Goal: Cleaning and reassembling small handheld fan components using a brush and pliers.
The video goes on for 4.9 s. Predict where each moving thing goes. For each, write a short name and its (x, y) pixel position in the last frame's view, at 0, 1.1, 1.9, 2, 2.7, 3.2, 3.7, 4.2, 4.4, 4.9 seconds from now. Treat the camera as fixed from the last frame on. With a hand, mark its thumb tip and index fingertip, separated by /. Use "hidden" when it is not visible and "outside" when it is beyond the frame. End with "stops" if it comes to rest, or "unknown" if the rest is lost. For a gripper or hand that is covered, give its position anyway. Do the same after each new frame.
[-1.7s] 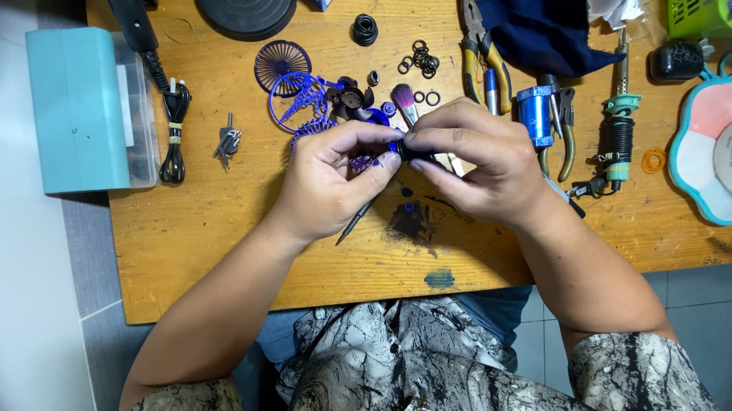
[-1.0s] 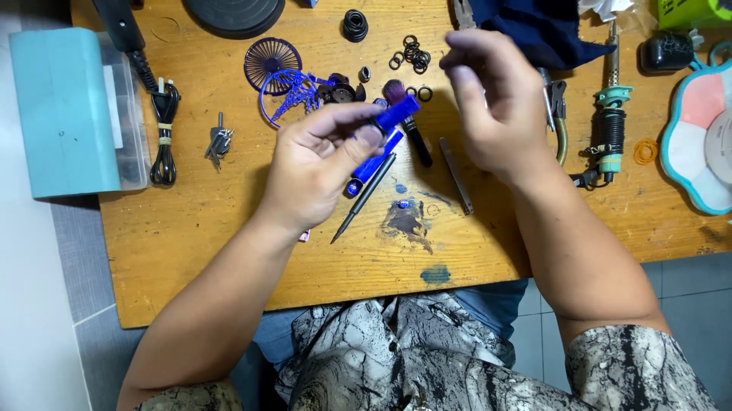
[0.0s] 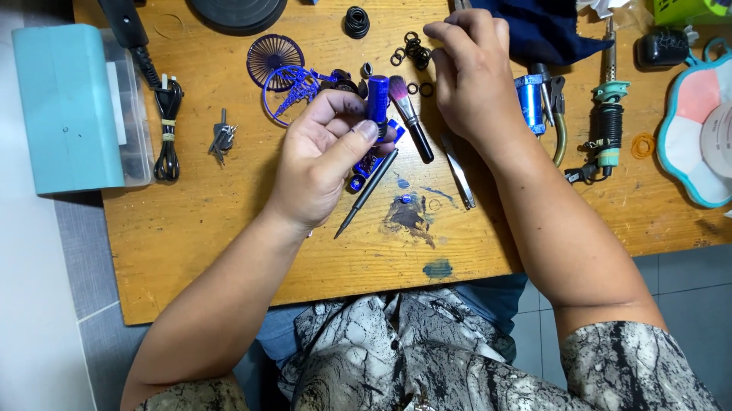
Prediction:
blue cylindrical fan handle: (377, 106) (381, 118) (393, 148) (393, 146) (396, 144) (387, 135) (381, 133) (382, 145) (388, 150) (386, 158)
small black rubber ring: hidden hidden (421, 129) (420, 128) (412, 139) (403, 127) (398, 125) (399, 134) (401, 140) (402, 147)
left hand: (372, 128)/(369, 111) (371, 136)/(386, 106) (401, 158)/(410, 120) (401, 159)/(408, 123) (395, 153)/(404, 127) (398, 150)/(395, 124) (398, 142)/(388, 126) (400, 152)/(389, 138) (402, 159)/(391, 143) (403, 168)/(390, 151)
right hand: (439, 49)/(430, 28) (421, 29)/(428, 31) (431, 128)/(425, 120) (429, 131)/(422, 124) (419, 134)/(421, 134) (408, 130)/(405, 123) (402, 132)/(401, 128) (404, 125)/(398, 126) (405, 129)/(402, 130) (406, 141)/(405, 143)

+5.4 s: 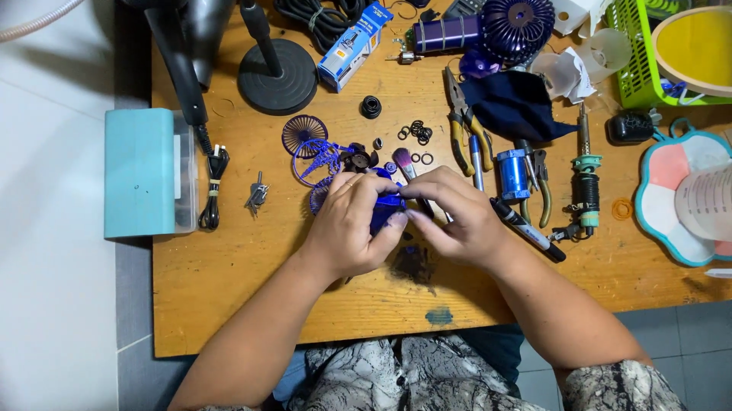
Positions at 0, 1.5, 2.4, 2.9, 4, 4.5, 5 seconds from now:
blue cylindrical fan handle: (390, 202) (409, 196) (411, 194) (409, 196) (383, 180) (393, 191) (382, 172)
left hand: (400, 215)/(397, 191) (401, 202)/(402, 187) (398, 198)/(405, 181) (396, 198)/(403, 181) (386, 191)/(381, 174) (395, 203)/(401, 186) (378, 185)/(399, 166)
right hand: (405, 210)/(400, 193) (412, 200)/(410, 186) (417, 199)/(415, 189) (414, 199)/(409, 190) (416, 120)/(423, 113) (421, 121)/(424, 123) (446, 148)/(442, 142)

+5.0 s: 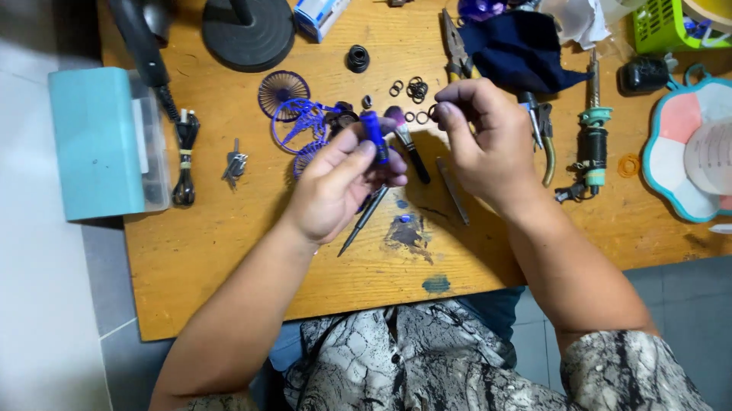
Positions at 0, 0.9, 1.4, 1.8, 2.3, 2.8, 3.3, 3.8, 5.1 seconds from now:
blue cylindrical fan handle: (374, 135) (384, 151) (388, 158) (391, 168) (389, 164) (384, 167) (390, 177) (394, 192) (383, 176)
small black rubber ring: (435, 112) (418, 143) (408, 162) (418, 160) (408, 160) (407, 166) (410, 172) (413, 185) (396, 177)
left hand: (370, 150)/(393, 127) (383, 168)/(404, 151) (386, 171)/(407, 151) (397, 179)/(402, 150) (402, 181)/(400, 147) (401, 180)/(391, 154) (400, 190)/(394, 165) (409, 204)/(403, 181) (379, 180)/(385, 162)
right hand: (444, 105)/(440, 99) (420, 167)/(400, 161) (421, 164)/(414, 155) (425, 160)/(429, 155) (412, 162)/(411, 150) (414, 164)/(411, 155) (415, 164)/(412, 163) (413, 168)/(411, 171) (394, 183)/(392, 168)

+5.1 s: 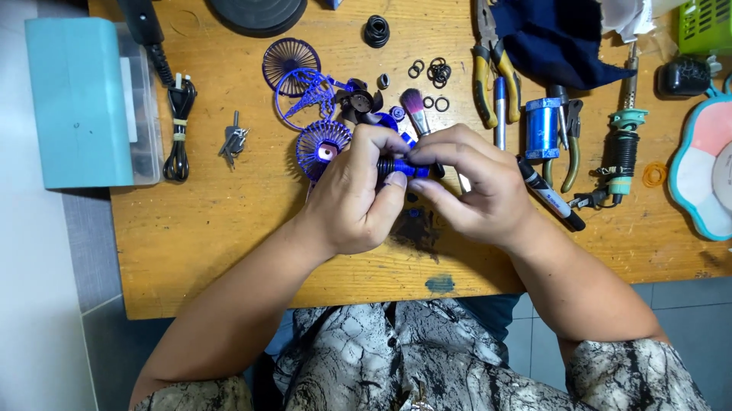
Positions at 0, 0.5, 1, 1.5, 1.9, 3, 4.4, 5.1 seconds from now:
blue cylindrical fan handle: (398, 168) (408, 157) (425, 151) (426, 159) (392, 120) (390, 110) (409, 163) (414, 184)
small black rubber ring: (413, 170) (411, 157) (433, 152) (430, 160) hidden hidden hidden hidden
small black rubber ring: hidden hidden hidden hidden hidden (444, 86) (431, 167) (430, 180)
left hand: (393, 171)/(401, 152) (406, 168)/(408, 134) (407, 158)/(417, 136) (414, 164)/(424, 144) (367, 141)/(373, 113) (385, 129)/(389, 108) (420, 178)/(414, 150) (423, 200)/(420, 177)
right hand: (410, 176)/(408, 160) (429, 164)/(429, 145) (438, 159)/(441, 141) (433, 165)/(433, 150) (499, 87)/(507, 47) (451, 82)/(451, 75) (437, 165)/(437, 159) (434, 166)/(430, 163)

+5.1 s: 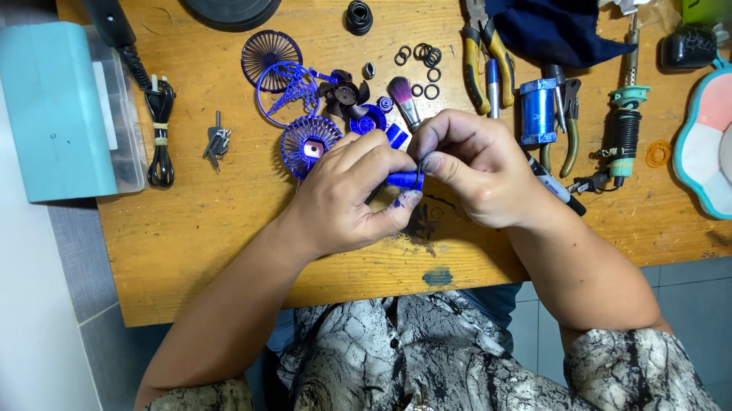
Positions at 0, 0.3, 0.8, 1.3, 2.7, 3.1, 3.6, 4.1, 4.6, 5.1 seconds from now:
blue cylindrical fan handle: (403, 179) (399, 188) (395, 166) (391, 156) (369, 118) (369, 111) (366, 117) (381, 119) (376, 127) (391, 141)
small black rubber ring: (420, 174) (416, 185) (411, 167) (401, 156) hidden hidden hidden hidden hidden hidden
small black rubber ring: hidden hidden hidden hidden hidden hidden hidden (429, 56) (453, 60) (413, 137)
left hand: (413, 195)/(408, 171) (412, 204)/(402, 181) (407, 188)/(404, 154) (389, 170)/(404, 108) (356, 125)/(381, 107) (356, 120)/(383, 100) (366, 122)/(376, 117) (383, 131)/(389, 119) (392, 140)/(400, 111) (408, 158)/(405, 122)
right hand: (422, 159)/(419, 156) (420, 168)/(417, 166) (424, 145)/(420, 139) (405, 166)/(399, 147) (476, 71)/(478, 29) (439, 69)/(431, 47) (436, 62)/(443, 44) (432, 58)/(440, 52) (461, 62)/(463, 62) (420, 143)/(423, 138)

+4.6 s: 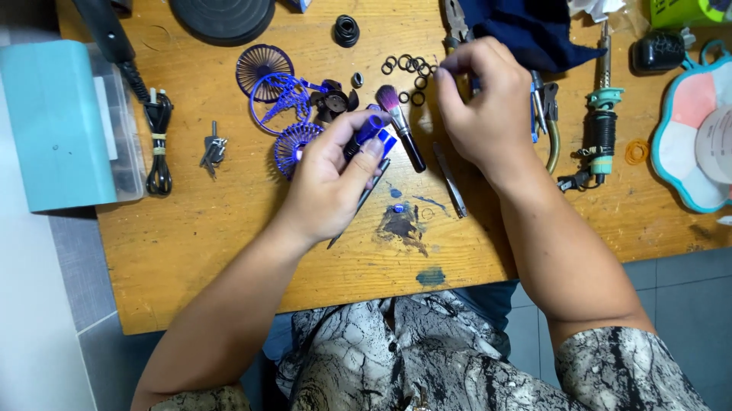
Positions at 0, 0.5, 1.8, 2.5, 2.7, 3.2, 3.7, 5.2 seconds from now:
blue cylindrical fan handle: (365, 134) (380, 146) (385, 174) (393, 192) (388, 184) (383, 161) (377, 166) (398, 151)
small black rubber ring: (436, 71) (400, 143) (407, 169) (403, 184) (403, 177) (394, 160) hidden hidden
left hand: (380, 145)/(387, 118) (396, 162)/(392, 128) (394, 189)/(395, 164) (398, 208)/(392, 187) (396, 199)/(394, 173) (383, 180)/(385, 142) (371, 179)/(387, 119) (381, 160)/(388, 136)
right hand: (444, 72)/(445, 73) (407, 148)/(410, 143) (405, 154)/(405, 160) (398, 166)/(398, 171) (401, 165)/(399, 171) (402, 167)/(399, 140) (387, 172)/(373, 150) (403, 157)/(405, 143)

